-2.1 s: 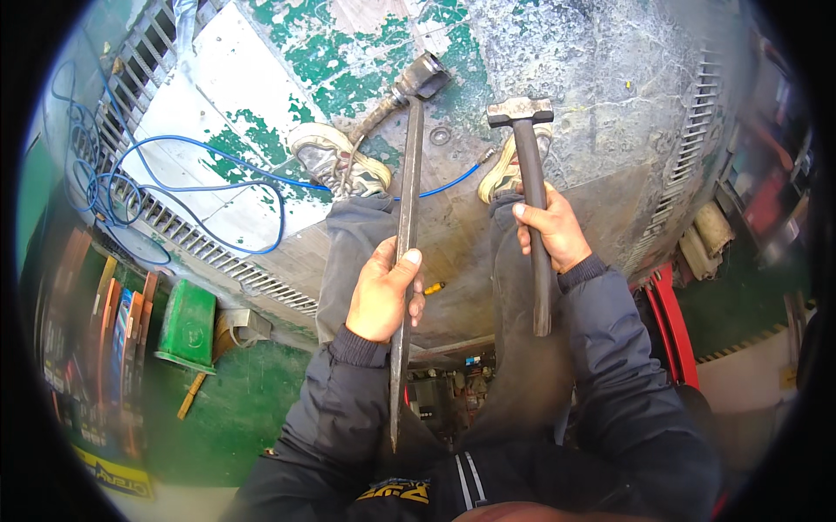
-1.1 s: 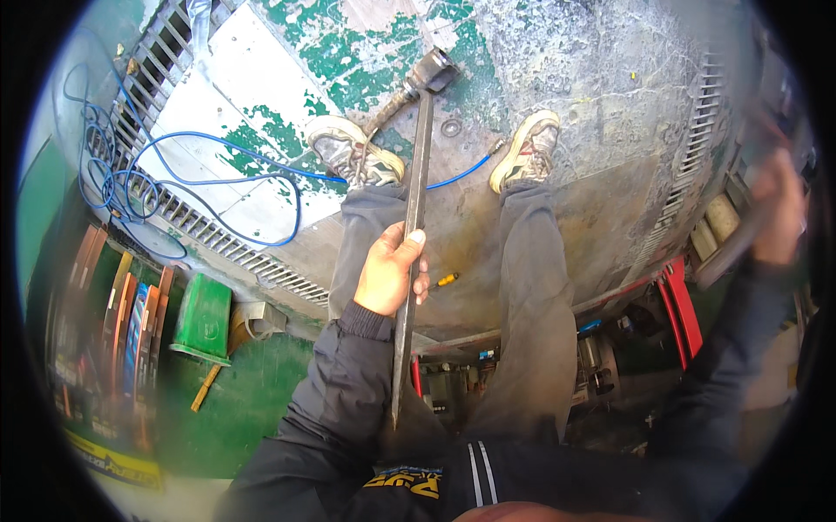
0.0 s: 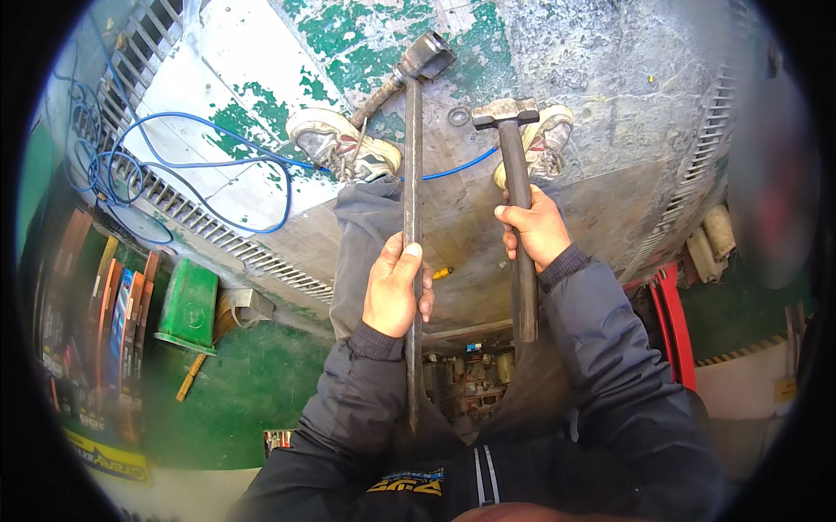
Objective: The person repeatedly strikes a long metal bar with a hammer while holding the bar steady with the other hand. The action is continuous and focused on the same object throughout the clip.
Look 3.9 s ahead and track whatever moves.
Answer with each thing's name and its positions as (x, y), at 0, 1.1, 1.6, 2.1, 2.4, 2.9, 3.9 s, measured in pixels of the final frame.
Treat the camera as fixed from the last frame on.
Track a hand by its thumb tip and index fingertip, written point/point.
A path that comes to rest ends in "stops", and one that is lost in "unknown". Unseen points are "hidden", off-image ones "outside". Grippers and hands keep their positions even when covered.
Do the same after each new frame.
long steel pry bar: (413, 245) (429, 241) (433, 240) (436, 254) (413, 248) (398, 244) (371, 245)
dark-handled hammer: (519, 196) (587, 163) (514, 164) (533, 188) (510, 179) (502, 176) hidden
left hand: (415, 246)/(423, 235) (435, 239)/(438, 238) (436, 241)/(440, 237) (443, 262)/(443, 250) (416, 251)/(419, 241) (400, 241)/(408, 235) (375, 240)/(384, 239)
right hand: (501, 209)/(508, 196) (577, 173)/(579, 165) (527, 141)/(526, 130) (517, 200)/(523, 192) (492, 197)/(498, 187) (481, 191)/(488, 181) unknown

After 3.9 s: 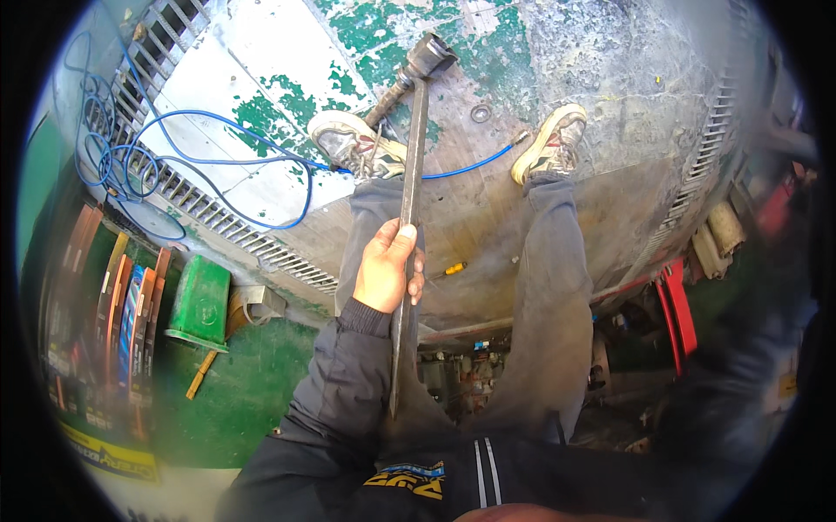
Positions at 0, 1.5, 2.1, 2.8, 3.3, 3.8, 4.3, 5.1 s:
long steel pry bar: (406, 232) (422, 240) (441, 242) (436, 244) (426, 239) (424, 243) (421, 244) (415, 253)
dark-handled hammer: hidden (547, 67) (547, 67) (549, 73) (554, 120) (483, 193) (756, 203) (513, 174)
axle shaft with CV joint: (406, 78) (389, 89) (402, 85) (383, 97) stops
left hand: (412, 226)/(418, 227) (428, 240)/(433, 238) (450, 243)/(452, 240) (443, 245)/(445, 245) (435, 239)/(435, 237) (431, 237)/(431, 238) (427, 236)/(429, 238) (419, 252)/(424, 247)

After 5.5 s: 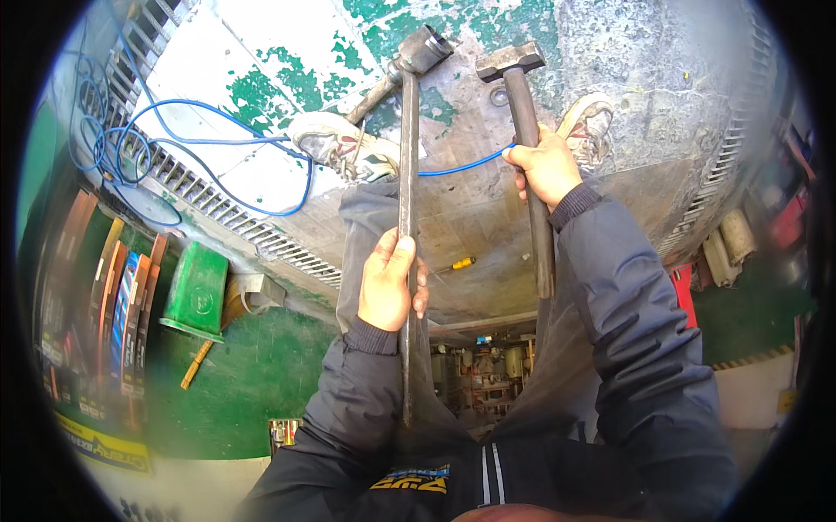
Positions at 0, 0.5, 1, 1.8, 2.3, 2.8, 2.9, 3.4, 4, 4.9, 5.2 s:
long steel pry bar: (408, 238) (398, 236) (390, 236) (396, 251) (387, 246) (402, 241) (408, 239) (426, 230) (422, 226) (415, 231) (373, 264)
dark-handled hammer: (529, 144) (461, 167) (783, 189) (589, 66) (574, 43) (574, 43) (574, 43) (576, 46) (597, 129) (538, 148) (515, 156)
axle shaft with CV joint: (396, 73) (396, 73) (396, 73) (396, 73) (376, 86) (407, 67) (415, 67) (433, 60) stops
left hand: (406, 237)/(418, 231) (399, 235)/(410, 232) (391, 231)/(402, 230) (402, 255)/(408, 246) (394, 250)/(403, 246) (410, 247)/(418, 237) (416, 245)/(423, 234) (435, 235)/(441, 228) (430, 224)/(440, 224) (418, 223)/(435, 222) (384, 234)/(393, 236)
right hand: (509, 151)/(518, 146) (451, 182)/(462, 167) (784, 109)/(770, 106) (574, 73)/(575, 66) (383, 41)/(423, 46) (450, 38)/(467, 18) (466, 43)/(480, 21) (560, 65)/(583, 48) (574, 137)/(573, 120) unknown

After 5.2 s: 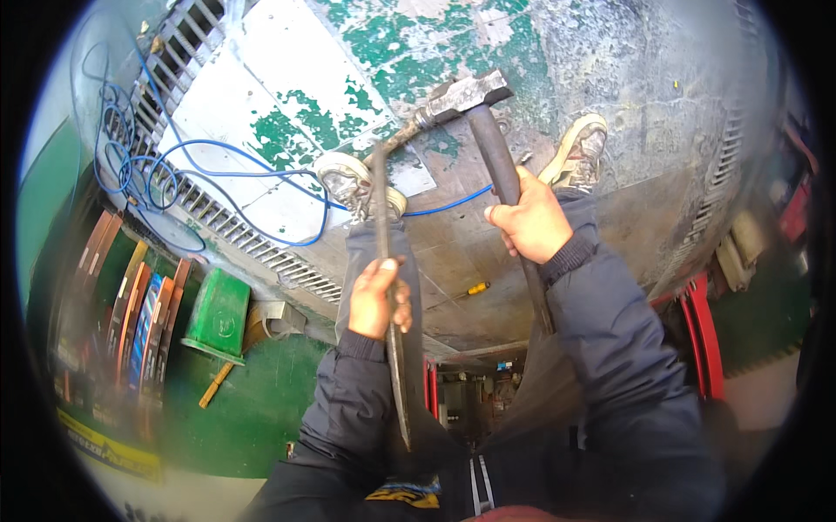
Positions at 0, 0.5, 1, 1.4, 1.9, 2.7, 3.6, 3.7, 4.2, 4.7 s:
long steel pry bar: (388, 284) (428, 283) (427, 270) (426, 267) (425, 263) (406, 286) (414, 272) (416, 272) (412, 274) (379, 294)
dark-handled hammer: (507, 183) (532, 214) (528, 208) (516, 205) (532, 203) (541, 229) (480, 222) (461, 224) (786, 241) (522, 246)
left hand: (397, 258)/(405, 259) (429, 284)/(441, 279) (428, 268)/(441, 266) unknown
right hand: (483, 186)/(496, 174) (515, 226)/(523, 219) (509, 223)/(518, 216) (498, 225)/(505, 214) (527, 215)/(529, 207) (528, 238)/(534, 231) (464, 234)/(472, 222) (448, 236)/(458, 224) (794, 188)/(793, 200) (507, 253)/(511, 244)

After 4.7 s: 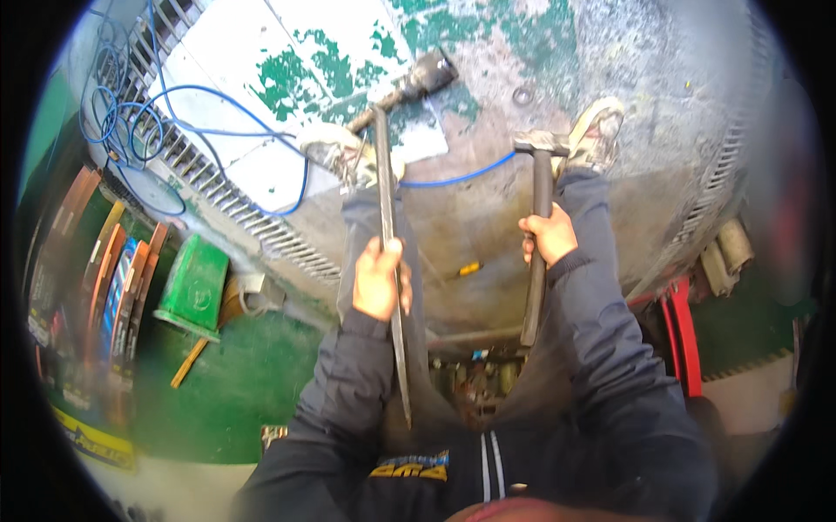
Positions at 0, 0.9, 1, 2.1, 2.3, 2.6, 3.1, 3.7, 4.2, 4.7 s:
long steel pry bar: (391, 254) (423, 242) (422, 241) (462, 223) (461, 217) (454, 216) (450, 217) (443, 220) (413, 251) (430, 237)
dark-handled hammer: (542, 215) (579, 55) (579, 55) (577, 50) (577, 58) (584, 84) (544, 168) (801, 241) (563, 165) (527, 184)
left hand: (400, 240)/(404, 246) (430, 236)/(433, 243) (430, 236)/(433, 243) (476, 217)/(475, 223) (472, 213)/(474, 219) (458, 203)/(471, 213) (451, 203)/(466, 213) (441, 198)/(461, 211) (418, 236)/(434, 245) (432, 233)/(446, 239)
right hand: (526, 221)/(530, 213) (476, 62)/(496, 70) (452, 59)/(473, 70) (560, 64)/(585, 44) (566, 81)/(581, 68) (564, 83)/(561, 81) (523, 187)/(528, 185) (790, 189)/(787, 196) (537, 191)/(545, 190) (509, 200)/(518, 197)

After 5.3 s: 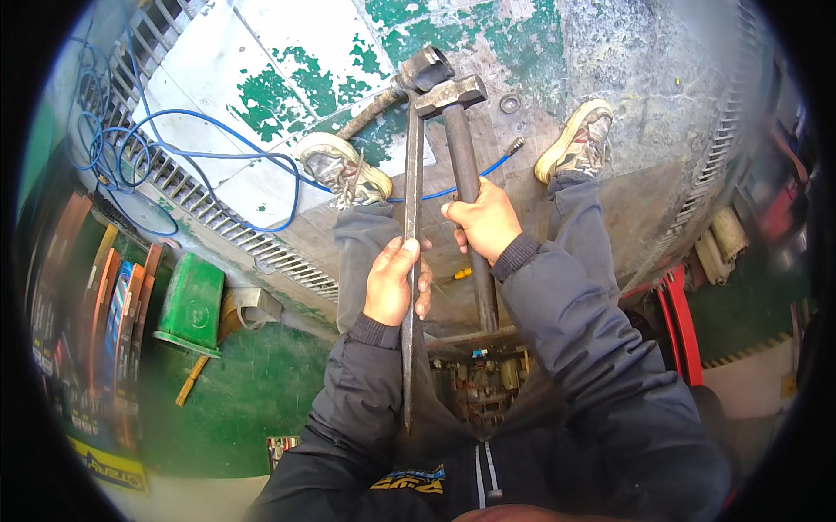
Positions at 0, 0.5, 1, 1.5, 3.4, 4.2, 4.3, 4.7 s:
long steel pry bar: (411, 248) (403, 248) (384, 274) (389, 252) (353, 285) (339, 250) (337, 251) (332, 253)
dark-handled hammer: (466, 180) (790, 219) (552, 194) (489, 188) (509, 191) (446, 180) (436, 174) (380, 183)
left hand: (411, 241)/(429, 247) (400, 235)/(417, 244) (384, 267)/(400, 269) (390, 248)/(405, 251) (351, 257)/(370, 260) (333, 237)/(356, 237) (331, 237)/(354, 238) (326, 238)/(348, 242)

